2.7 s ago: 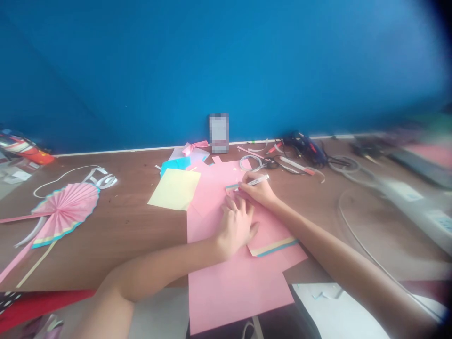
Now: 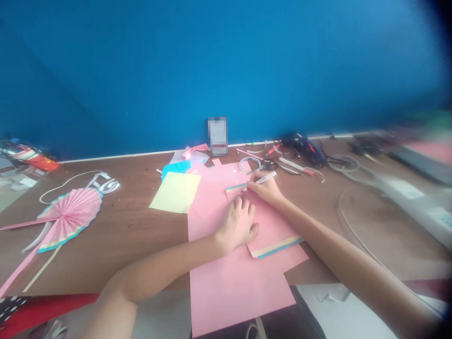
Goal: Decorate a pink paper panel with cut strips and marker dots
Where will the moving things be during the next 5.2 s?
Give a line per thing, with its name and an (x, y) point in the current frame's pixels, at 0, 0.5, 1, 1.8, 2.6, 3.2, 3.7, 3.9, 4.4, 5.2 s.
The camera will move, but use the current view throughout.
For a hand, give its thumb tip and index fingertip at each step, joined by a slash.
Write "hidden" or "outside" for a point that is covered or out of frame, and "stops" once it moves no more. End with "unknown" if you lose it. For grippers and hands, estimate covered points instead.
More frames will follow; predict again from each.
white marker pen: (262, 181) (267, 180) (266, 180) (271, 179) (273, 178) (274, 178) (275, 177) (278, 176) stops
left hand: (257, 223)/(248, 206) (257, 223)/(252, 200) (257, 223)/(253, 201) (256, 215)/(253, 204) (256, 215)/(255, 201) stops
right hand: (250, 184)/(254, 186) (254, 183)/(258, 185) (254, 183)/(258, 185) (259, 182)/(262, 184) (261, 180)/(264, 183) (261, 180)/(264, 182) (262, 179)/(265, 182) (264, 178)/(269, 181) (263, 179)/(267, 182) (267, 178)/(270, 180)

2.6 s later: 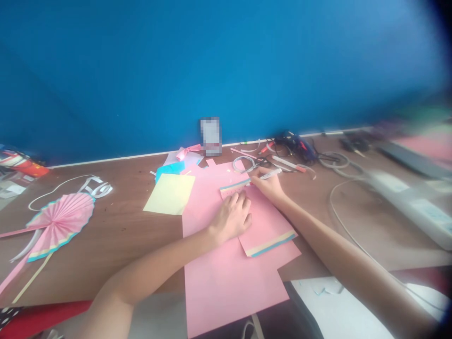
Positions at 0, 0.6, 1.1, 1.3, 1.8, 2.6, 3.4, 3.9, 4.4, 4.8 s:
white marker pen: (266, 177) (268, 176) (268, 176) (271, 174) (270, 175) (272, 173) stops
right hand: (254, 179)/(258, 182) (255, 179)/(258, 181) (256, 178)/(259, 181) (258, 177)/(262, 180) (257, 178)/(260, 180) (260, 177)/(264, 179) stops

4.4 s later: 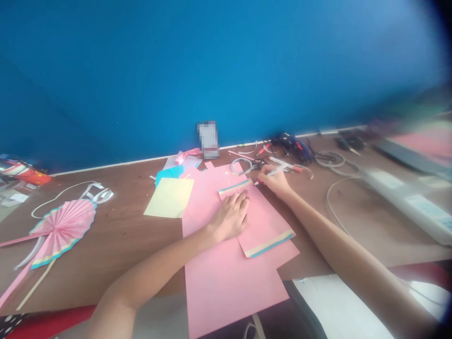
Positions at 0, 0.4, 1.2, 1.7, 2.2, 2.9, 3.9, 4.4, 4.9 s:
white marker pen: (273, 173) (271, 174) (270, 173) (269, 173) (260, 172) (246, 170) (246, 169) (242, 173) (241, 173)
pink paper panel with blue and yellow strips: (252, 217) (252, 217) (252, 217) (253, 216) (232, 205) (228, 205) stops
left hand: (247, 215)/(249, 201) (247, 215)/(249, 201) (247, 216)/(248, 202) (262, 208)/(252, 197) (258, 216)/(241, 192) (257, 217)/(240, 194) (259, 224)/(240, 198) (244, 206)/(235, 194) (248, 210)/(236, 194)
right hand: (261, 177)/(265, 179) (259, 178)/(263, 180) (258, 178)/(262, 180) (254, 174)/(261, 180) (247, 169)/(251, 177) (235, 175)/(241, 175) (234, 171)/(240, 175) (232, 177)/(237, 179) (232, 177)/(237, 178)

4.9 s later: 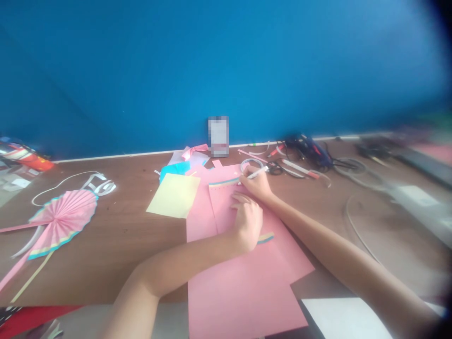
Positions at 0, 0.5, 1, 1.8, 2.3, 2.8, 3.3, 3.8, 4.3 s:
white marker pen: (254, 175) (255, 173) (252, 177) (252, 175) (251, 179) (252, 178) (246, 181) (247, 180) (243, 182)
left hand: (258, 216)/(246, 197) (257, 215)/(246, 200) (256, 215)/(246, 198) (260, 214)/(249, 199) (246, 212)/(239, 202) (242, 212)/(236, 200) stops
right hand: (242, 178)/(248, 180) (243, 173)/(248, 179) (240, 179)/(246, 182) (238, 176)/(243, 181) (239, 181)/(244, 183) (238, 177)/(245, 182) (236, 183)/(241, 184) stops

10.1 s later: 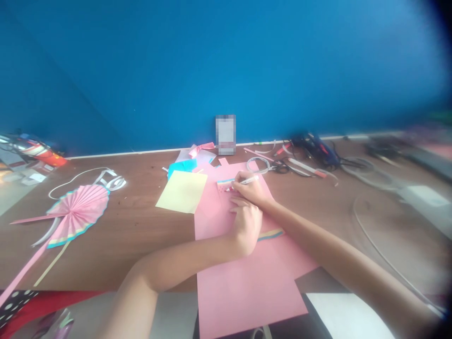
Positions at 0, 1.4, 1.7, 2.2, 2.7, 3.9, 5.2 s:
white marker pen: (244, 183) (247, 182) (253, 178) (253, 180) (253, 179) (261, 179) (266, 180)
left hand: (246, 211)/(243, 199) (247, 212)/(242, 200) (246, 211)/(242, 201) (249, 213)/(242, 200) (255, 215)/(243, 203) (249, 208)/(248, 197) (260, 211)/(251, 200)
right hand: (236, 184)/(239, 186) (239, 184)/(242, 185) (243, 181)/(245, 183) (244, 181)/(247, 183) (244, 181)/(246, 183) (250, 179)/(255, 183) (256, 178)/(261, 182)

